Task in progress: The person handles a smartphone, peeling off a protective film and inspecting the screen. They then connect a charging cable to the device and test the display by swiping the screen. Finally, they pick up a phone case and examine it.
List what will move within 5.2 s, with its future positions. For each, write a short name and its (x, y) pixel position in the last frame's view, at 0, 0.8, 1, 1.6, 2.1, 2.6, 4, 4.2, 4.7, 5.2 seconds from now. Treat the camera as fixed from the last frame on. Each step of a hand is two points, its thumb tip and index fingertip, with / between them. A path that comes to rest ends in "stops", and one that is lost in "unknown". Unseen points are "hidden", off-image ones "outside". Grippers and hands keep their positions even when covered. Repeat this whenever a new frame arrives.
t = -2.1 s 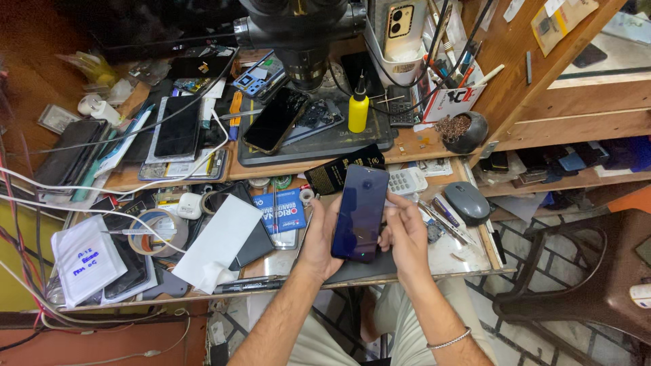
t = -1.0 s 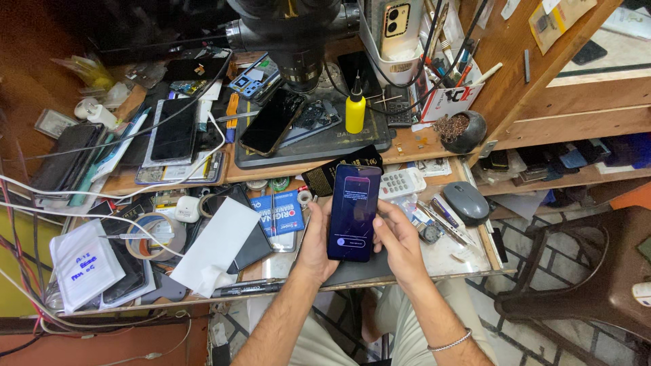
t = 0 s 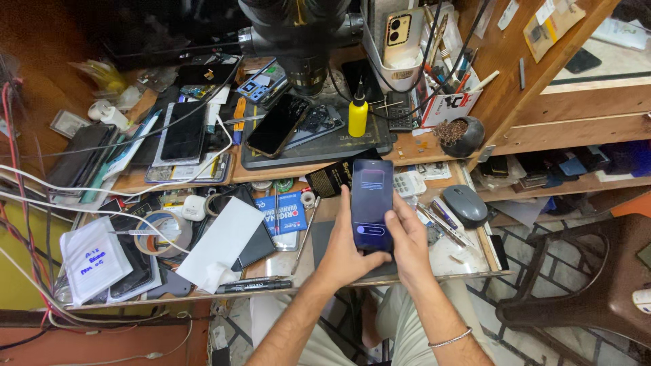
dark smartphone with exposed back: (372, 206) (371, 210) (370, 210) (373, 210) (372, 209) (372, 211) (380, 218) stops
left hand: (388, 256)/(339, 186) (393, 265)/(338, 189) (392, 261)/(337, 188) (392, 259)/(339, 188) (392, 259)/(341, 189) (391, 260)/(340, 189) (385, 271)/(368, 195) (385, 271)/(368, 194) (383, 268)/(362, 192) (383, 261)/(350, 189)
right hand: (387, 213)/(388, 188) (393, 228)/(389, 193) (391, 228)/(388, 194) (392, 229)/(391, 194) (394, 232)/(392, 195) (395, 230)/(393, 196) (398, 226)/(394, 224) stops

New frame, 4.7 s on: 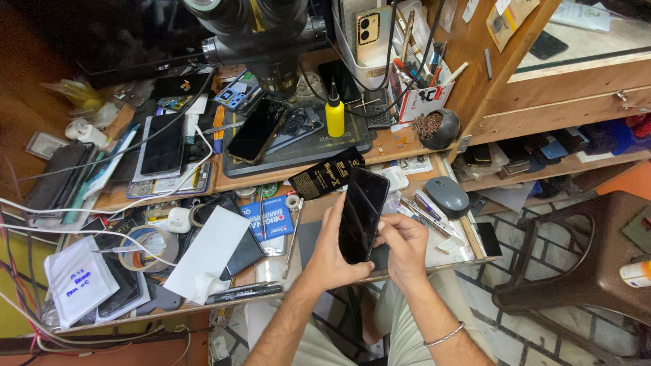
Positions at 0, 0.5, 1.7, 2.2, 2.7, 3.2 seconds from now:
dark smartphone with exposed back: (363, 216) (357, 214) (350, 210) (311, 215) (304, 236) (222, 261)
left hand: (369, 265)/(344, 190) (369, 258)/(331, 188) (378, 257)/(318, 189) (317, 225)/(346, 207) (349, 242)/(315, 196) (275, 269)/(232, 231)
right hand: (382, 224)/(377, 222) (381, 219)/(376, 220) (385, 211)/(366, 210) (400, 215)/(368, 219) (398, 212)/(371, 219) (403, 209)/(376, 208)

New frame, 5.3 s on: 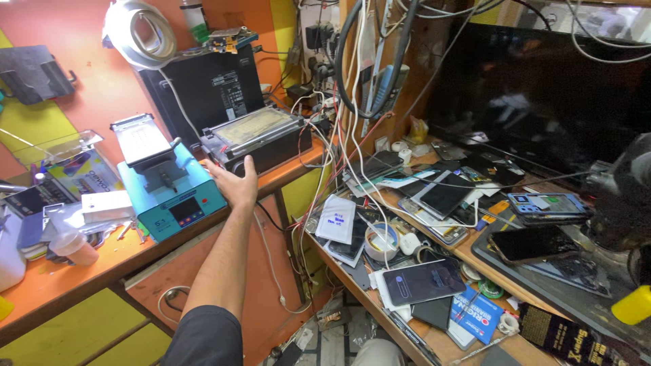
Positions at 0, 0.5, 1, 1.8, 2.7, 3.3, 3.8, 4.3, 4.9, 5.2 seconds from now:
dark smartphone with exposed back: (424, 282) (424, 282) (424, 282) (424, 282) (424, 282) (424, 282) (424, 282) (427, 267) (444, 268) (487, 295)
left hand: (249, 159)/(202, 160) (270, 172)/(229, 165) (491, 365)/(492, 345) outside/(502, 355) outside/(514, 344) outside outside (435, 288)/(429, 247) (437, 288)/(432, 251) (480, 323)/(474, 275)

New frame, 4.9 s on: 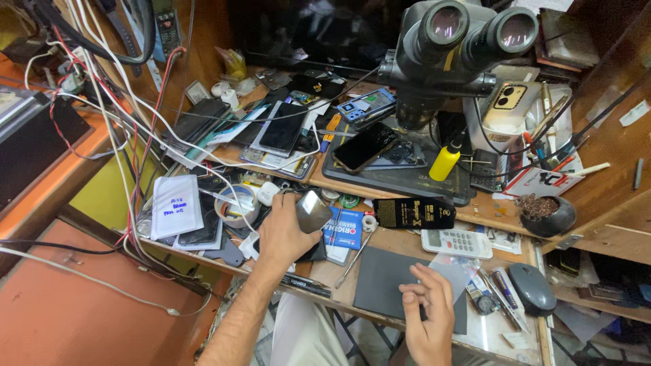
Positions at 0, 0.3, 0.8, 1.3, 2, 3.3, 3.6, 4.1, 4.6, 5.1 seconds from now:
dark smartphone with exposed back: (311, 213) (351, 227) (402, 278) (405, 297) (411, 314) (392, 288) (401, 298) (406, 302) (405, 302) (393, 273)
left hand: (318, 232)/(297, 198) (362, 250)/(339, 206) (418, 308)/(397, 236) (418, 331)/(398, 240) (425, 347)/(415, 251) (411, 272)/(407, 243) (429, 305)/(410, 243) (435, 333)/(410, 239) (440, 330)/(407, 227) (428, 295)/(373, 215)
right hand: (408, 291)/(414, 270) (411, 289)/(415, 270) (442, 282)/(440, 272) (451, 302)/(450, 292) (470, 325)/(469, 314) (438, 307)/(433, 285) (439, 302)/(429, 296) (436, 316)/(434, 317) (436, 324)/(437, 325) (433, 304)/(408, 302)

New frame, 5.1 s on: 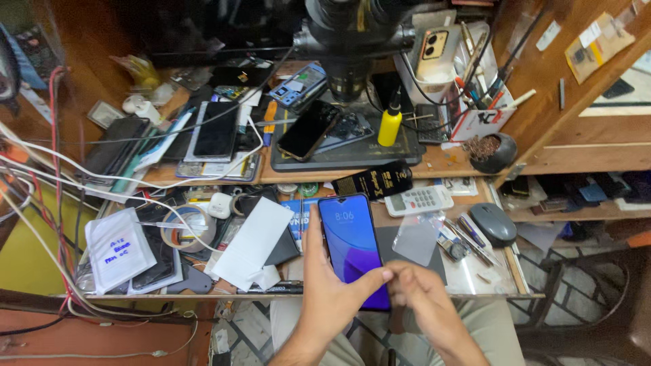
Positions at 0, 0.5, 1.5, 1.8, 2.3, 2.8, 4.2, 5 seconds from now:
dark smartphone with exposed back: (354, 254) (348, 275) (352, 295) (356, 302) (344, 287) (338, 284) (342, 296) (364, 309)
left hand: (388, 269)/(318, 203) (281, 224)/(360, 207) (294, 229)/(374, 222) (300, 231)/(382, 226) (281, 224)/(357, 215) (275, 225)/(348, 210) (280, 231)/(364, 220) (340, 274)/(395, 249)
right hand: (400, 271)/(377, 276) (392, 299)/(361, 302) (377, 360)/(363, 310) (420, 335)/(418, 250) outside/(366, 301) outside/(361, 328) (444, 335)/(417, 293) (393, 277)/(406, 267)

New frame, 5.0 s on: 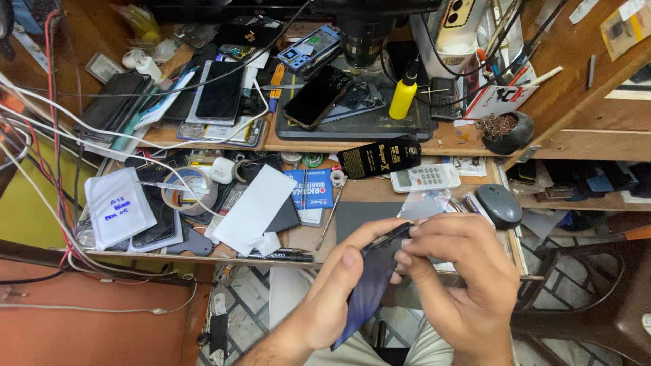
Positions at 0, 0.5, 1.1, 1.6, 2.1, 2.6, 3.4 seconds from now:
dark smartphone with exposed back: (371, 283) (383, 268) (396, 259) (394, 264) (398, 269) (396, 271) (394, 266)
left hand: (351, 246)/(406, 225) (370, 251)/(409, 228) (382, 267)/(412, 233) (386, 274)/(409, 233) (386, 277)/(411, 242) (381, 273)/(412, 246) (382, 267)/(411, 239)
right hand: (403, 252)/(419, 243) (407, 245)/(420, 238) (411, 262)/(419, 252) (411, 268)/(416, 259) (414, 272)/(419, 263) (414, 273)/(416, 264) (403, 273)/(408, 265)

